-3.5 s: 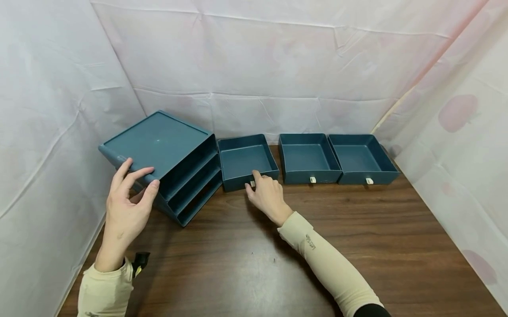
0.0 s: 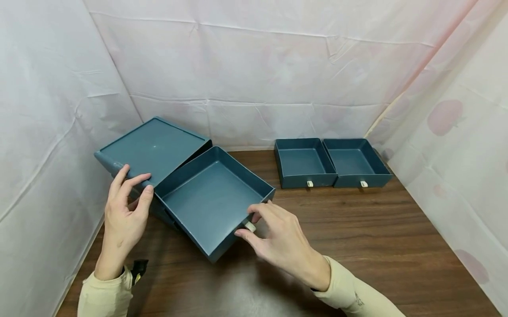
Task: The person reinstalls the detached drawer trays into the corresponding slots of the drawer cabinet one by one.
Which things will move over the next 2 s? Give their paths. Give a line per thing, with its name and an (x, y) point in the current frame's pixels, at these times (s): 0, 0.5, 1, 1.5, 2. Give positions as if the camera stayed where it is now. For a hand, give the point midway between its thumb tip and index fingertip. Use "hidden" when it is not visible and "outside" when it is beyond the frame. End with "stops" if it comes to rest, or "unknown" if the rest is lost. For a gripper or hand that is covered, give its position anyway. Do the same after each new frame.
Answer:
teal drawer tray: (214, 202) (208, 197) (204, 192) (200, 186) (197, 183)
right hand: (239, 226) (232, 217) (227, 208) (221, 199) (215, 192)

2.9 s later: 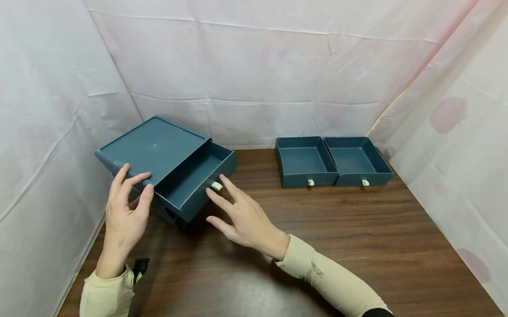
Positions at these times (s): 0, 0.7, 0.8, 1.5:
teal drawer tray: (194, 179) (187, 175) stops
right hand: (205, 206) (187, 196) (185, 194) (184, 193)

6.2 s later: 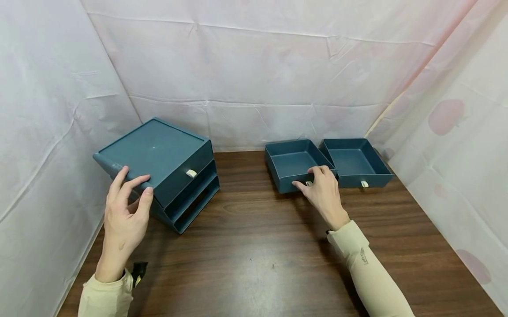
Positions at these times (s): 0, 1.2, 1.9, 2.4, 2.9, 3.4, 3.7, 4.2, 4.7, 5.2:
teal drawer tray: (298, 165) (265, 186) (243, 205) (231, 212) (219, 217) (209, 212) (205, 208) (205, 206) (202, 203) (197, 198)
right hand: (300, 180) (277, 211) (261, 232) (251, 237) (244, 243) (233, 233) (225, 227) (234, 230) (225, 230) (207, 222)

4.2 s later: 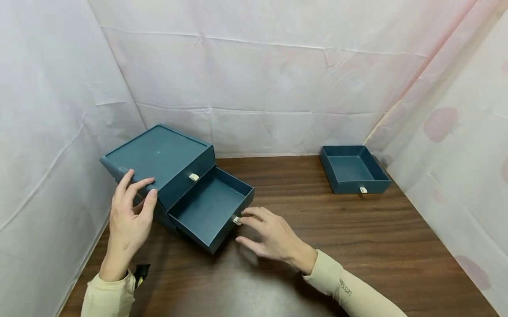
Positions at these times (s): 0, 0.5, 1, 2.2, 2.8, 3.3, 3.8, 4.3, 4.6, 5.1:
teal drawer tray: (207, 207) (204, 204) (199, 200) (192, 194) stops
right hand: (235, 231) (226, 231) (209, 224) (189, 212) (193, 210) (221, 200) (257, 188) (289, 180) (303, 177) (326, 172)

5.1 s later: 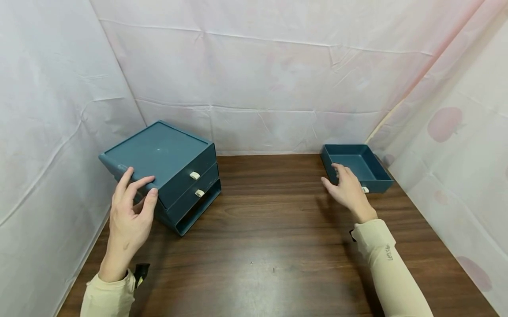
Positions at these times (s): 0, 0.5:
right hand: (328, 171) (343, 173)

